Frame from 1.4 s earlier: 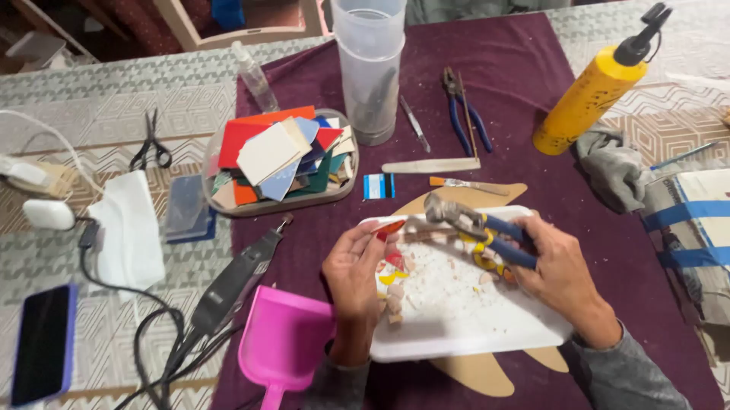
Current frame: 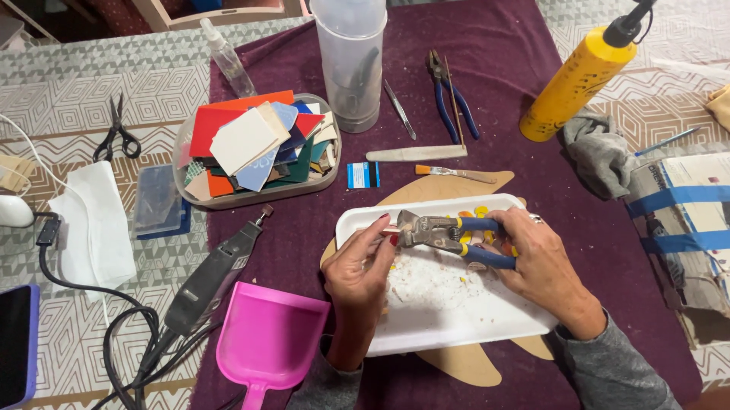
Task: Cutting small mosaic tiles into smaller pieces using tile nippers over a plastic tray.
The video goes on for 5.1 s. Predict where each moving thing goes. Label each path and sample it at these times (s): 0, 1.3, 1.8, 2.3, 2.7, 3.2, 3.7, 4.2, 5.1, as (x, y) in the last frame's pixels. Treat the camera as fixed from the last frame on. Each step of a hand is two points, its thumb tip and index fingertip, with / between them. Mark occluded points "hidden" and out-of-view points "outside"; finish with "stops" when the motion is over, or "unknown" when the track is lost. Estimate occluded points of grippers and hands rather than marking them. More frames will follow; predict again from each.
left hand: (392, 239)/(387, 218) (396, 238)/(388, 238) (396, 246)/(390, 248) (390, 245)/(389, 247) (390, 246)/(390, 247) (386, 247)/(387, 244) (389, 242)/(384, 243) (390, 242)/(385, 241) (381, 234)/(374, 219)
right hand: (476, 257)/(485, 223) (479, 260)/(486, 230) (483, 262)/(484, 235) (484, 260)/(485, 241) (481, 265)/(484, 246) (487, 261)/(489, 249) (485, 267)/(487, 237) (474, 271)/(480, 242) (474, 268)/(481, 244)

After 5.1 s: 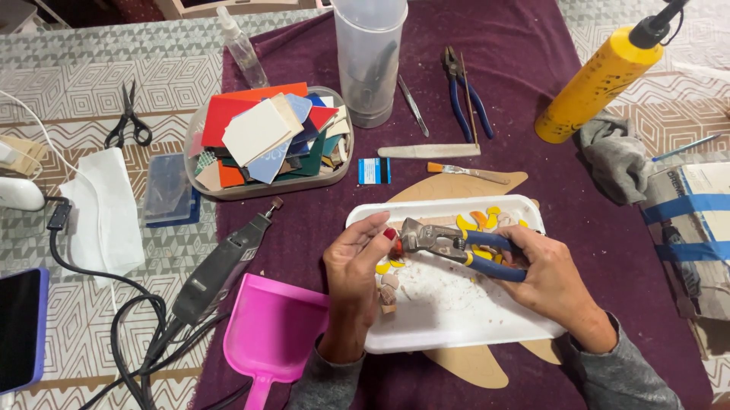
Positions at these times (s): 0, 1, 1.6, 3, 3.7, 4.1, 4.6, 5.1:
left hand: (393, 233)/(386, 217) (401, 237)/(399, 229) (402, 237)/(401, 231) (399, 243)/(399, 229) (398, 244)/(402, 234) (396, 247)/(402, 234) (396, 245)/(401, 236) (397, 247)/(404, 240)

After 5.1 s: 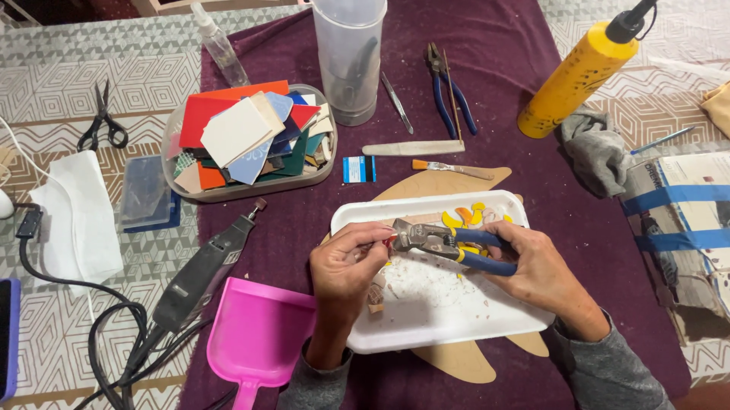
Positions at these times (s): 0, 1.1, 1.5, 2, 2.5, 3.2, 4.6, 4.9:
small red-orange tile piece: (392, 239) (391, 231) (389, 230) (390, 230) (390, 232) (385, 234) (391, 233) (379, 228)
left hand: (384, 243)/(392, 236) (390, 234)/(383, 228) (387, 233)/(378, 230) (384, 237)/(379, 235) (388, 234)/(379, 228) (380, 239)/(375, 229) (385, 246)/(383, 230) (376, 232)/(380, 219)
right hand: (483, 270)/(479, 246) (492, 271)/(486, 247) (482, 276)/(478, 247) (479, 268)/(494, 261) (478, 271)/(479, 250) (482, 274)/(484, 255) (481, 269)/(480, 251) (477, 267)/(474, 247)

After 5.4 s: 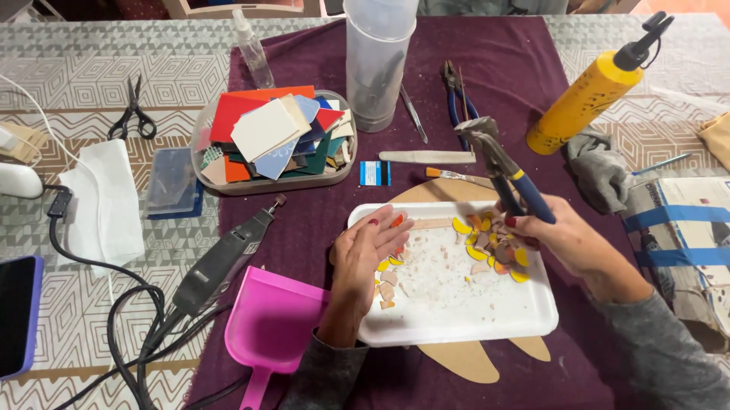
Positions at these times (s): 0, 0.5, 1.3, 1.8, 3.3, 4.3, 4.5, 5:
blue-and-yellow-handled tile nippers: (505, 173) (476, 209) (469, 222) (458, 236) (458, 238) (460, 244) (472, 225) (477, 196)
small red-orange tile piece: (397, 221) (393, 230) (396, 228) (397, 229) (396, 229) (401, 236) (392, 227) (396, 212)
left hand: (373, 223)/(391, 209) (397, 235)/(393, 222) (394, 227)/(402, 212) (394, 227)/(397, 222) (398, 230)/(392, 222) (400, 236)/(400, 228) (390, 232)/(389, 216) (460, 232)/(463, 229)
right hand: (514, 227)/(496, 214) (488, 244)/(489, 217) (495, 257)/(495, 234) (486, 264)/(490, 242) (491, 266)/(493, 246) (492, 267)/(489, 250) (490, 261)/(491, 242) (494, 230)/(511, 199)

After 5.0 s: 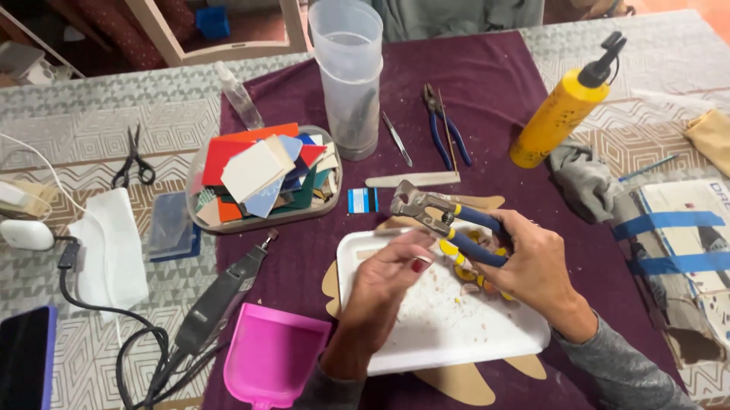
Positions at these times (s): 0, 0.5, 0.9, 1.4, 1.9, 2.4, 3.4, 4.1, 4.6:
blue-and-yellow-handled tile nippers: (451, 221) (418, 237) (459, 217) (442, 241) (437, 246) (435, 250) stops
small red-orange tile piece: (375, 240) (378, 225) (379, 213) (377, 225) (384, 227) (383, 233) (383, 237) stops
left hand: (427, 264)/(430, 260) (422, 220)/(429, 223) (373, 215)/(372, 211) (375, 224)/(375, 218) (384, 230)/(385, 220) (377, 234)/(387, 227) (376, 235)/(387, 232) (378, 238)/(388, 237) (376, 236)/(387, 231)
right hand: (469, 253)/(483, 222) (469, 260)/(415, 252) (470, 252)/(456, 205) (463, 261)/(461, 223) (456, 268)/(450, 226) (454, 270)/(447, 231) (459, 259)/(448, 236) (458, 255)/(448, 239) (462, 264)/(451, 243)

